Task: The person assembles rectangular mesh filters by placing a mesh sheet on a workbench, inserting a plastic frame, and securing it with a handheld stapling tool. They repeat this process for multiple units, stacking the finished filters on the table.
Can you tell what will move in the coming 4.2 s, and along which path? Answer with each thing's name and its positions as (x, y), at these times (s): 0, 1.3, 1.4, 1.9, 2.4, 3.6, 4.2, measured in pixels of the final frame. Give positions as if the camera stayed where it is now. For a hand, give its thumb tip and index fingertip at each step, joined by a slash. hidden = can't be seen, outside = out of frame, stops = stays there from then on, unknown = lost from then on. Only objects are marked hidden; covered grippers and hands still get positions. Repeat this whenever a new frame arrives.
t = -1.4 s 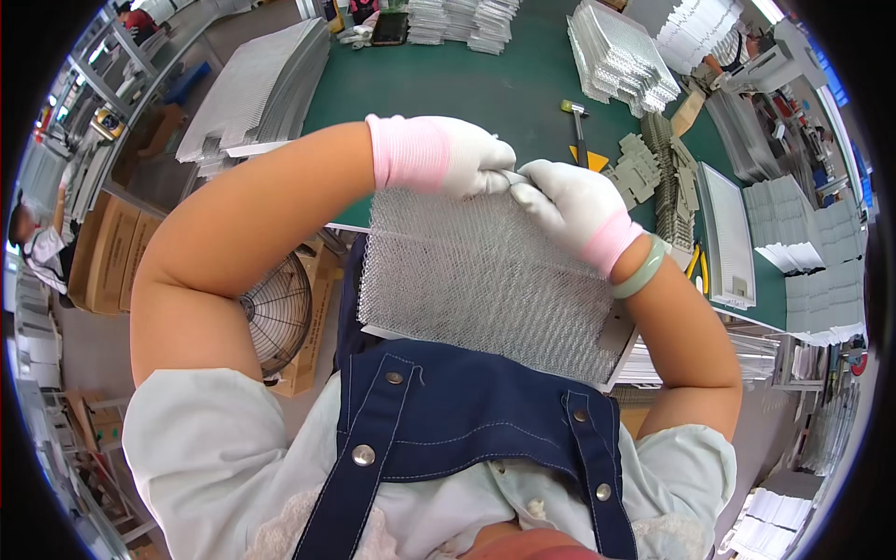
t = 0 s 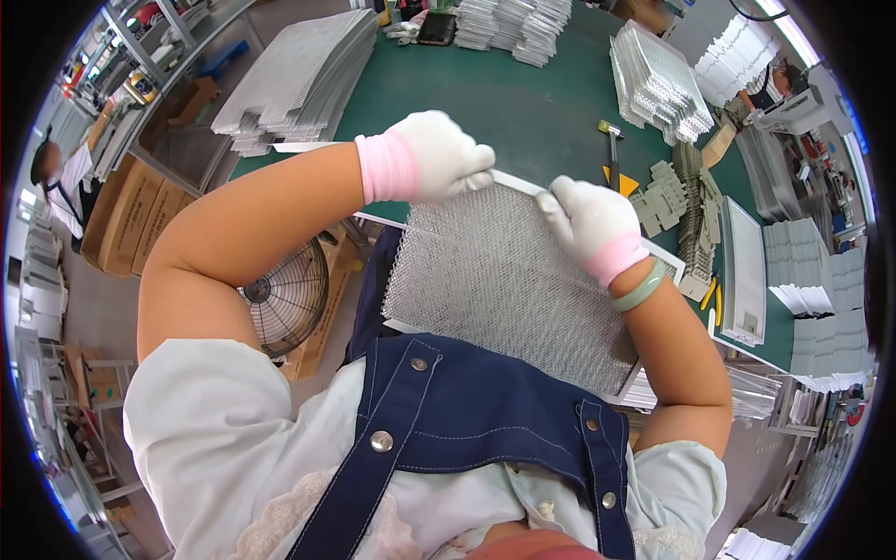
aluminum-framed mesh filter: (511, 277) (613, 160) (608, 227) (543, 313) (598, 147) (572, 118) (568, 131)
left hand: (489, 182)/(467, 170) (511, 192)/(510, 174) (487, 224)/(492, 198) (471, 220)/(480, 209) (478, 204)/(482, 184) (541, 36)/(554, 18) (530, 46)/(543, 18)
right hand: (538, 198)/(559, 208) (567, 242)/(577, 212) (566, 247)/(567, 221) (568, 243)/(554, 226) (562, 238)/(567, 216) (603, 190)/(611, 161) (670, 112)/(671, 89)

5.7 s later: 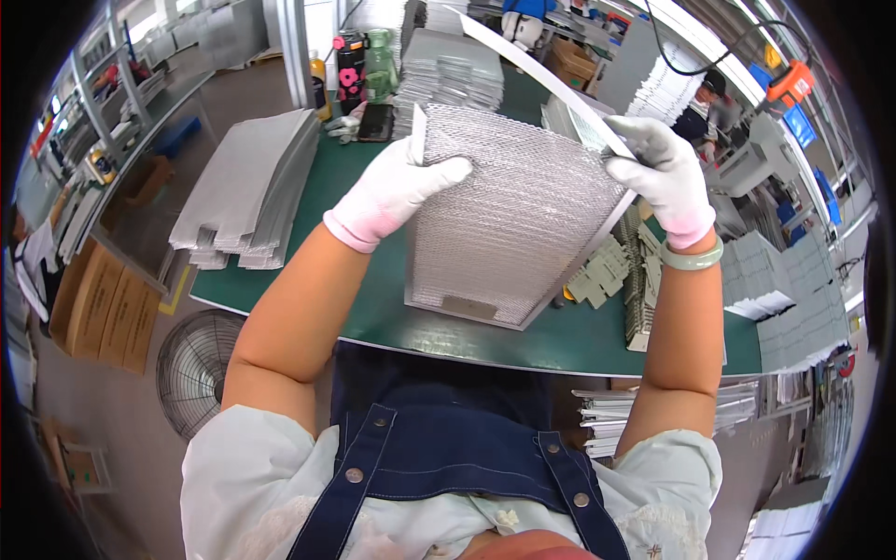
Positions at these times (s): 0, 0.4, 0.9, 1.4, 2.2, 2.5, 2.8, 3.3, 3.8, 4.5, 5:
aluminum-framed mesh filter: (504, 217) (505, 214) (497, 220) (514, 251) (513, 325) (509, 320) (505, 318) (514, 320) (512, 327) (511, 331) (502, 304)
left hand: (468, 165)/(480, 142) (462, 126)/(466, 125) (471, 118)/(493, 118) (486, 150)/(506, 144) (503, 231)/(508, 232) (499, 225)/(504, 219) (484, 211)/(461, 171) (506, 226)/(493, 179) (506, 222)/(499, 188) (510, 225)/(502, 191) (467, 174)/(453, 149)
right hand: (610, 163)/(607, 122) (596, 171)/(592, 132) (593, 168)/(597, 146) (623, 192)/(623, 170) (584, 248)/(582, 229) (576, 246)/(578, 234) (571, 242)/(577, 234) (586, 249)/(588, 239) (563, 244)/(567, 228) (534, 230)/(550, 225) (577, 224)/(601, 185)

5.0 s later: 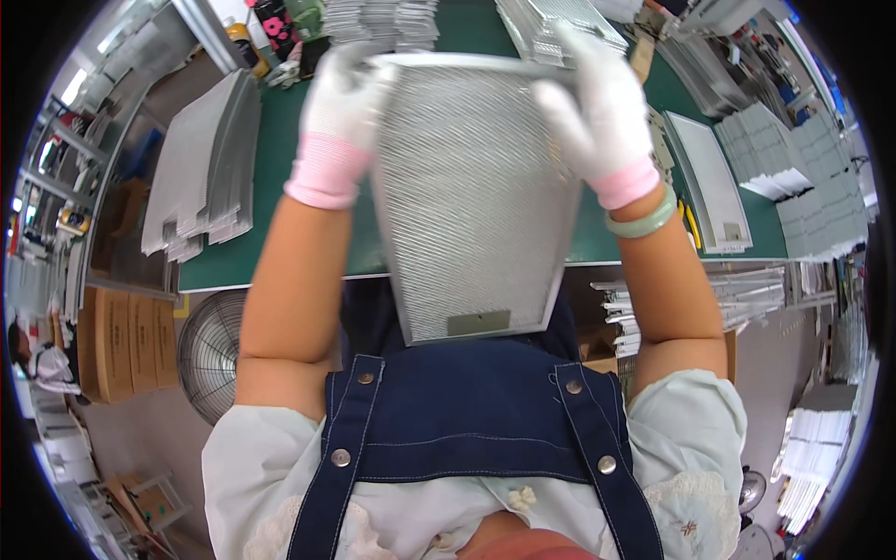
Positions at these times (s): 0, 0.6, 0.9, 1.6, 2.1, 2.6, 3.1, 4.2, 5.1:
aluminum-framed mesh filter: (473, 196) (442, 237) (440, 235) (441, 233) (437, 228) (437, 229) (459, 226) (460, 198) (417, 225)
yellow plastic scraper: hidden (555, 147) (569, 155) (558, 149) (546, 159) (511, 147) (465, 137) (549, 122) hidden
left hand: (394, 64)/(375, 47) (365, 142)/(358, 136) (361, 142)/(356, 138) (361, 143)/(355, 137) (357, 138)/(353, 133) (360, 138)/(353, 132) (399, 128)/(389, 121) (385, 109)/(379, 88) (342, 93)/(321, 27)
right hand: (537, 80)/(555, 30) (539, 157)/(549, 166) (572, 171)/(586, 175) (547, 172)/(557, 155) (554, 171)/(565, 157) (506, 161)/(521, 162) (480, 153)/(480, 145) (532, 135)/(541, 134) (378, 46)/(426, 53)

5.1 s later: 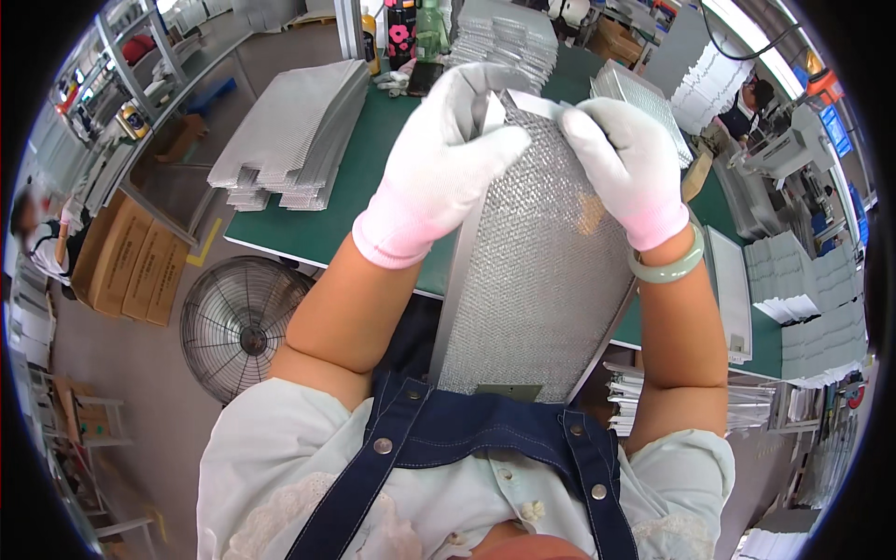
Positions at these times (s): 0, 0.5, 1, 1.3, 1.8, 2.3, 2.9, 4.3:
aluminum-framed mesh filter: (535, 259) (523, 272) (547, 177) (533, 208) (474, 297) (450, 320) (444, 326) (506, 285)
yellow plastic scraper: hidden hidden (619, 214) (619, 214) (619, 214) (581, 186) (509, 258) (602, 253)
left hand: (527, 139)/(518, 76) (507, 147)/(473, 77) (639, 184)/(671, 161) (584, 245)/(611, 207) (524, 220)/(525, 210) (480, 250)/(485, 242) (483, 252)/(497, 241) (546, 218)/(545, 201)
right hand: (559, 116)/(576, 133) (539, 125)/(569, 130) (681, 211)/(671, 200) (619, 277)/(612, 263) (602, 228)/(592, 241) (568, 209)/(576, 209) (528, 281)/(526, 264) (585, 292)/(570, 270)

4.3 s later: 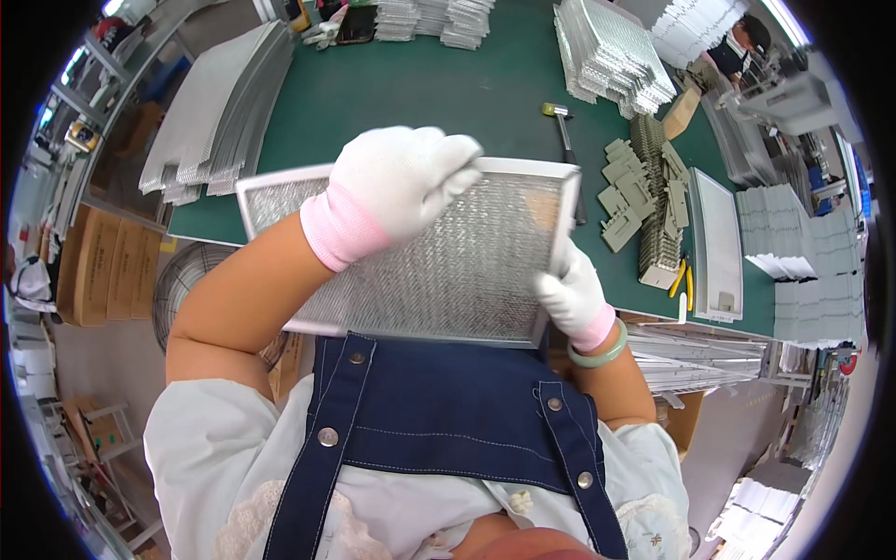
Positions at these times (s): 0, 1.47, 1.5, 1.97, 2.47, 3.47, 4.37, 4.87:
aluminum-framed mesh filter: (427, 259) (446, 147) (448, 147) (443, 143) (449, 128) (518, 129) stops
small mallet with black handle: (567, 147) (736, 202) (759, 206) (651, 210) (574, 174) (624, 254) stops
orange power driver with gray feeder attachment: (798, 98) (798, 98) (798, 98) (798, 98) (798, 98) (755, 112) (696, 123) (663, 115)
left hand: (468, 175)/(467, 153) (540, 244)/(531, 201) (540, 245)/(531, 201) (540, 244)/(532, 206) (533, 242)/(529, 203) (599, 228)/(604, 185) (608, 232)/(617, 187) (610, 222)/(625, 171)
right hand: (530, 259)/(514, 231) (685, 247)/(681, 204) (687, 250)/(686, 204) (686, 232)/(665, 194) (595, 192)/(599, 172) unknown

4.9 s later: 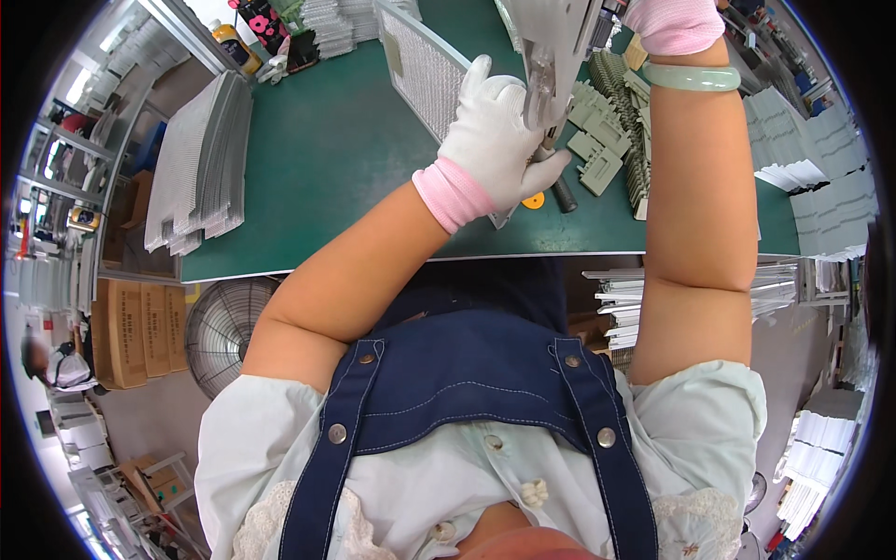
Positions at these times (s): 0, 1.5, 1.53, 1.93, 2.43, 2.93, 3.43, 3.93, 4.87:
aluminum-framed mesh filter: (441, 101) (385, 227) (384, 223) (412, 164) (553, 298) (554, 297) (563, 250) (562, 250) (570, 265)
orange power driver with gray feeder attachment: (574, 35) (658, 22) (659, 30) (697, 68) (599, 116) (598, 123) (686, 76) (678, 83) (658, 117)
left hand: (561, 160)/(560, 104) (393, 180)/(376, 168) (359, 153)/(338, 147) (344, 81)/(319, 69) (497, 300)/(495, 281) (506, 300)/(509, 281) (533, 217)/(523, 191) (518, 221)/(518, 188) (557, 227)/(537, 200)

